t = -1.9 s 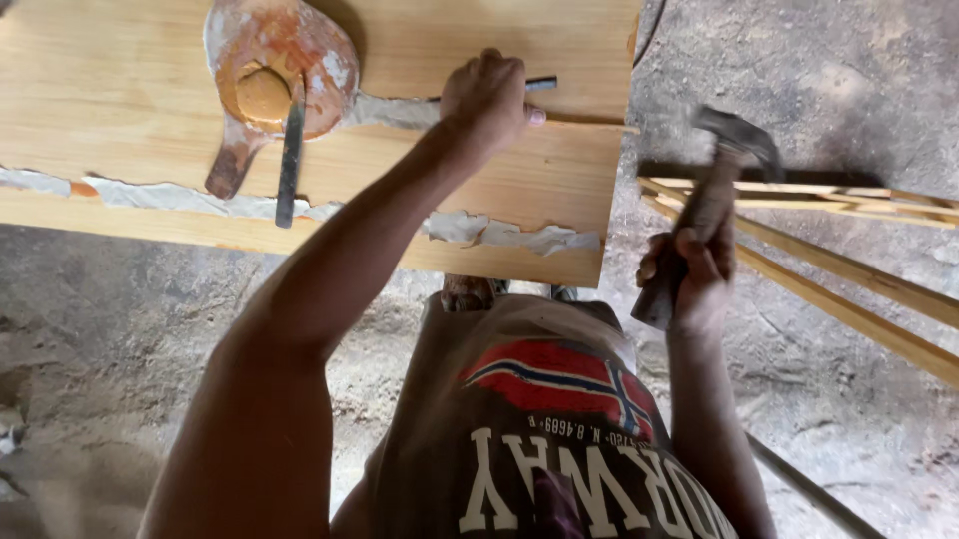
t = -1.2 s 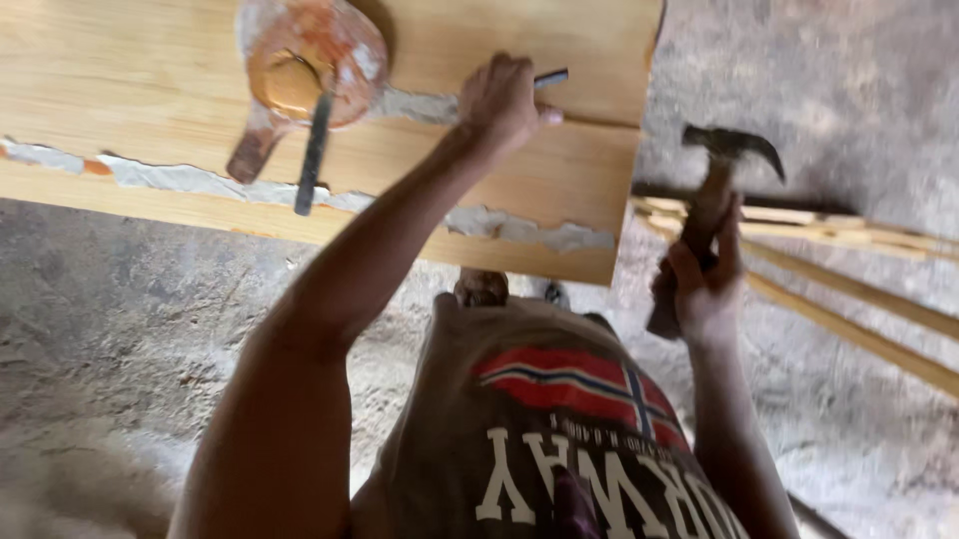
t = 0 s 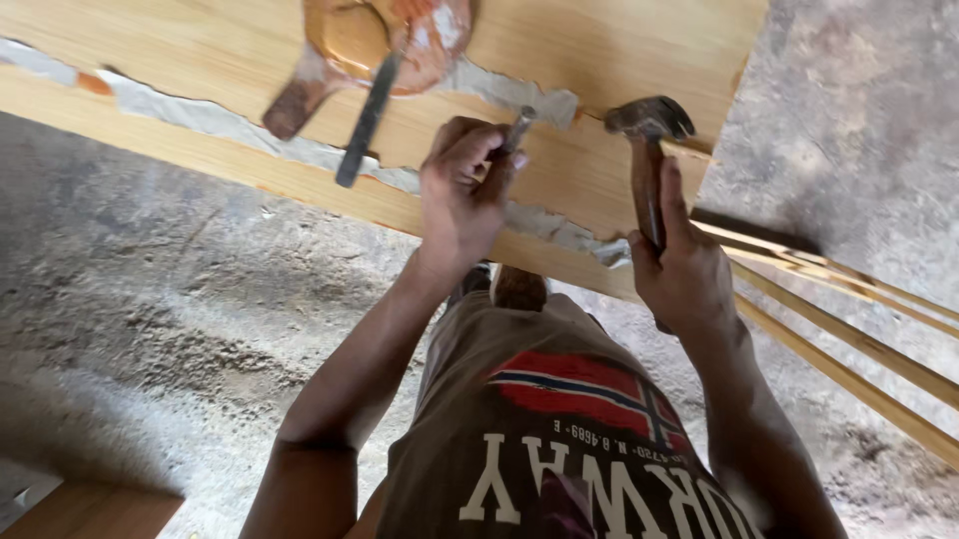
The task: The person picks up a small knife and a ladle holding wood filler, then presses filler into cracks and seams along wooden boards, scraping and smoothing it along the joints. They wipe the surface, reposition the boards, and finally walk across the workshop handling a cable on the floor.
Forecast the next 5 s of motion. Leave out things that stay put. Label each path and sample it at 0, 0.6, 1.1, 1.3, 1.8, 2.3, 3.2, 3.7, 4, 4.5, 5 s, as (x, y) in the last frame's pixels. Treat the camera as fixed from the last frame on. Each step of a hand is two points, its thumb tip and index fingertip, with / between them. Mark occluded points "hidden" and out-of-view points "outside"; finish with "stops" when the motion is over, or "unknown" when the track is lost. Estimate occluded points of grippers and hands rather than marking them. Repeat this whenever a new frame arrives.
claw hammer with wooden handle: (647, 177) (715, 195) (705, 174) (694, 175) (701, 171) (762, 180) (808, 202) (815, 200) (852, 234) (708, 296) outside
small metal punch: (514, 135) (545, 141) (534, 133) (532, 132) (522, 129) (545, 121) (617, 79) (623, 85) (561, 56) (473, 191) hidden
left hand: (519, 153)/(512, 133) (554, 153)/(552, 133) (552, 150)/(549, 131) (550, 146)/(547, 125) (544, 140)/(542, 118) (569, 132)/(566, 119) (647, 111)/(630, 74) (657, 107)/(646, 74) (575, 65)/(559, 60) (481, 214)/(495, 222) (419, 500)/(361, 439)
right hand: (633, 236)/(681, 162) (679, 244)/(738, 182) (660, 230)/(721, 161) (656, 224)/(716, 152) (656, 217)/(721, 143) (708, 221)/(790, 157) (724, 257)/(782, 192) (739, 252)/(803, 189) (779, 285)/(865, 228) (667, 294)/(674, 267) (426, 480)/(373, 445)

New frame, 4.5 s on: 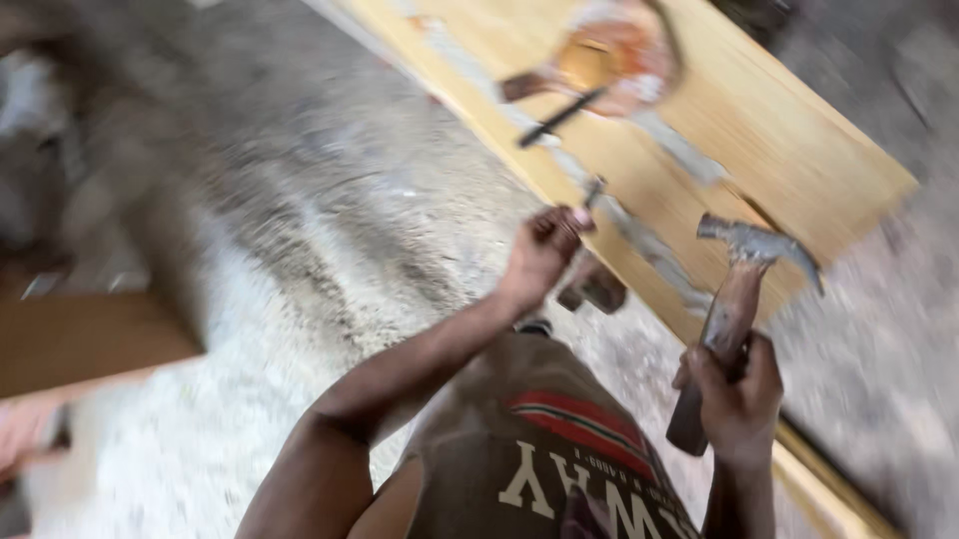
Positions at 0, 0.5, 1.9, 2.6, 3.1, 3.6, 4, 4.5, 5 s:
claw hammer with wooden handle: (730, 317) (263, 396) outside outside outside outside outside hidden hidden
small metal punch: (589, 199) hidden outside hidden hidden hidden hidden hidden hidden
left hand: (585, 218)/(591, 232) (445, 324)/(421, 290) outside outside outside outside outside outside outside
right hand: (698, 356)/(715, 341) (446, 339)/(436, 281) outside outside outside outside outside outside outside

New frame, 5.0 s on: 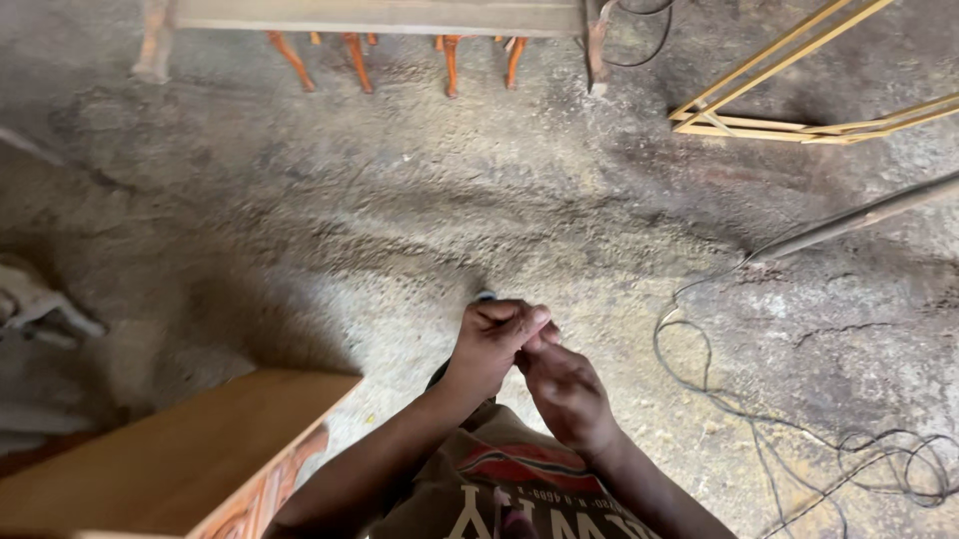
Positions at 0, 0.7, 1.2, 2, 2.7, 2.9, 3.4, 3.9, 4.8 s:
small knife with dark handle: hidden outside outside outside outside outside outside outside (714, 13)
left hand: (541, 310)/(542, 336) (613, 77)/(619, 72) outside outside outside outside outside outside outside
right hand: (538, 389)/(518, 334) (649, 143)/(651, 146) outside outside outside outside outside outside (702, 22)/(714, 11)

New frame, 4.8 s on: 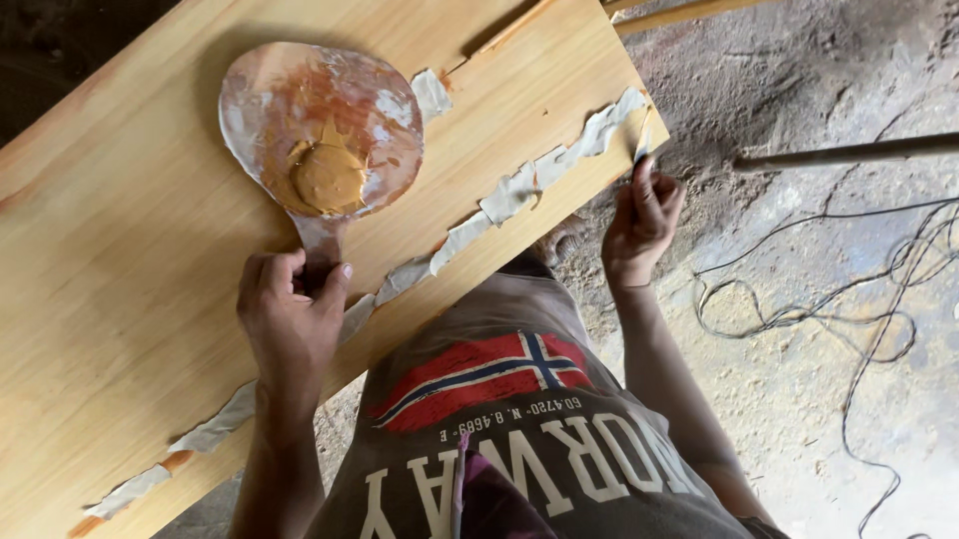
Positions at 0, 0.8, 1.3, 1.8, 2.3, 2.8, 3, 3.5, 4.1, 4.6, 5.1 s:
round paddle with wood filler: (321, 141) (332, 150) (328, 153) (252, 172) (237, 164) (234, 163) (231, 166) (235, 170) (236, 176) stops
small knife with dark handle: (641, 154) (641, 175) (675, 192) (626, 219) (476, 87) (475, 77) (482, 85) (488, 80) (472, 101) (461, 123) (468, 126)
left hand: (344, 265)/(308, 260) (339, 268)/(306, 265) (350, 263)/(304, 256) (318, 268)/(277, 261) (329, 266)/(287, 258) (330, 268)/(289, 262) stops
right hand: (635, 186)/(645, 163) (622, 193)/(631, 171) (688, 205)/(681, 187) (665, 213)/(655, 198) (555, 84)/(528, 65) (545, 77)/(527, 68) (550, 75)/(528, 65) (552, 68)/(530, 62) (551, 102)/(531, 84) (528, 110)/(501, 89) (540, 105)/(522, 94)

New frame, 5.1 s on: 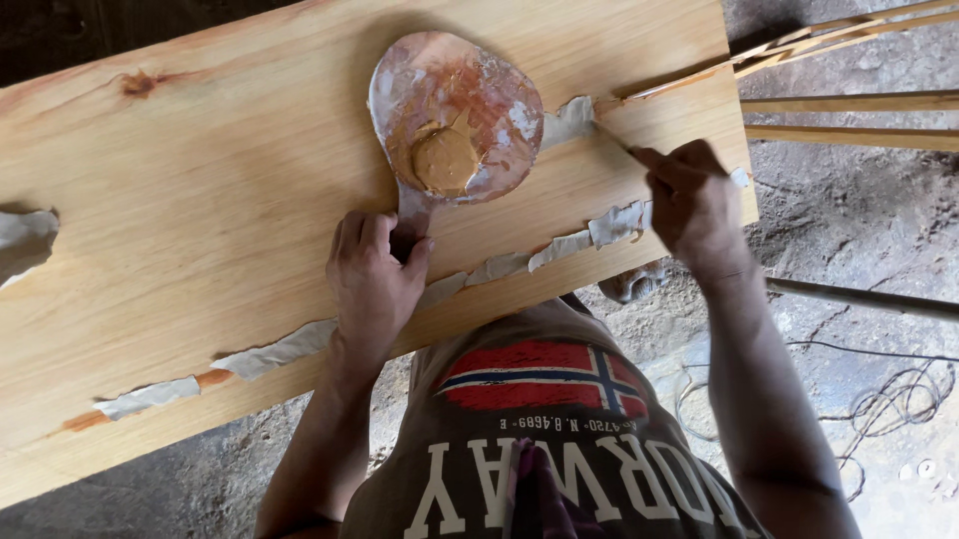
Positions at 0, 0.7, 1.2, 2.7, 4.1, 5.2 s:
round paddle with wood filler: (453, 126) (450, 129) (448, 134) (447, 139) (444, 141) (426, 140)
small knife with dark handle: (632, 151) (740, 94) (743, 127) (686, 137) (667, 157) (684, 282)
left hand: (427, 241)/(399, 224) (425, 247)/(395, 227) (424, 249)/(395, 231) (425, 253)/(394, 235) (423, 256)/(392, 238) (412, 259)/(378, 237)
right hand: (657, 161)/(643, 147) (765, 98)/(734, 100) (776, 145)/(763, 126) (683, 136)/(687, 129) (685, 185)/(681, 159) (718, 297)/(704, 273)

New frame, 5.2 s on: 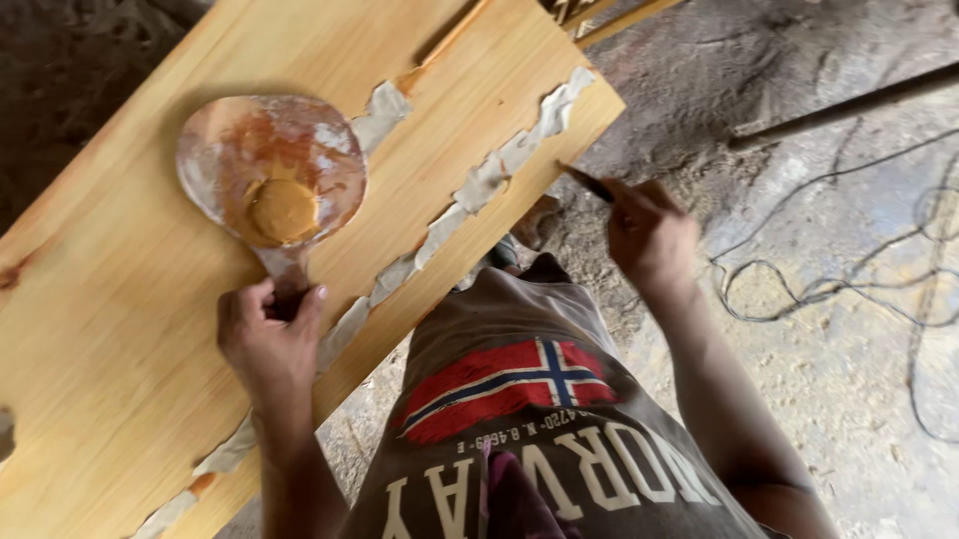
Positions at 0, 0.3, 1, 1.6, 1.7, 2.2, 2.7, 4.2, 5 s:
round paddle with wood filler: (273, 180) (275, 179) (280, 173) (281, 152) (280, 151) (287, 153) (293, 162) stops
small knife with dark handle: (595, 186) (589, 188) (630, 155) (385, 169) (369, 180) (380, 197) (482, 72) (494, 81) (463, 97)
left hand: (323, 291)/(276, 287) (320, 290)/(277, 289) (328, 282)/(283, 283) (343, 262)/(304, 270) (346, 262)/(303, 265) (347, 266)/(309, 274) (346, 274)/(303, 273) stops
right hand: (633, 184)/(609, 166) (625, 175)/(608, 165) (646, 177)/(629, 162) (426, 166)/(395, 164) (413, 171)/(378, 169) (418, 195)/(382, 197) (517, 82)/(493, 69) (521, 97)/(501, 79) (492, 100)/(464, 88)

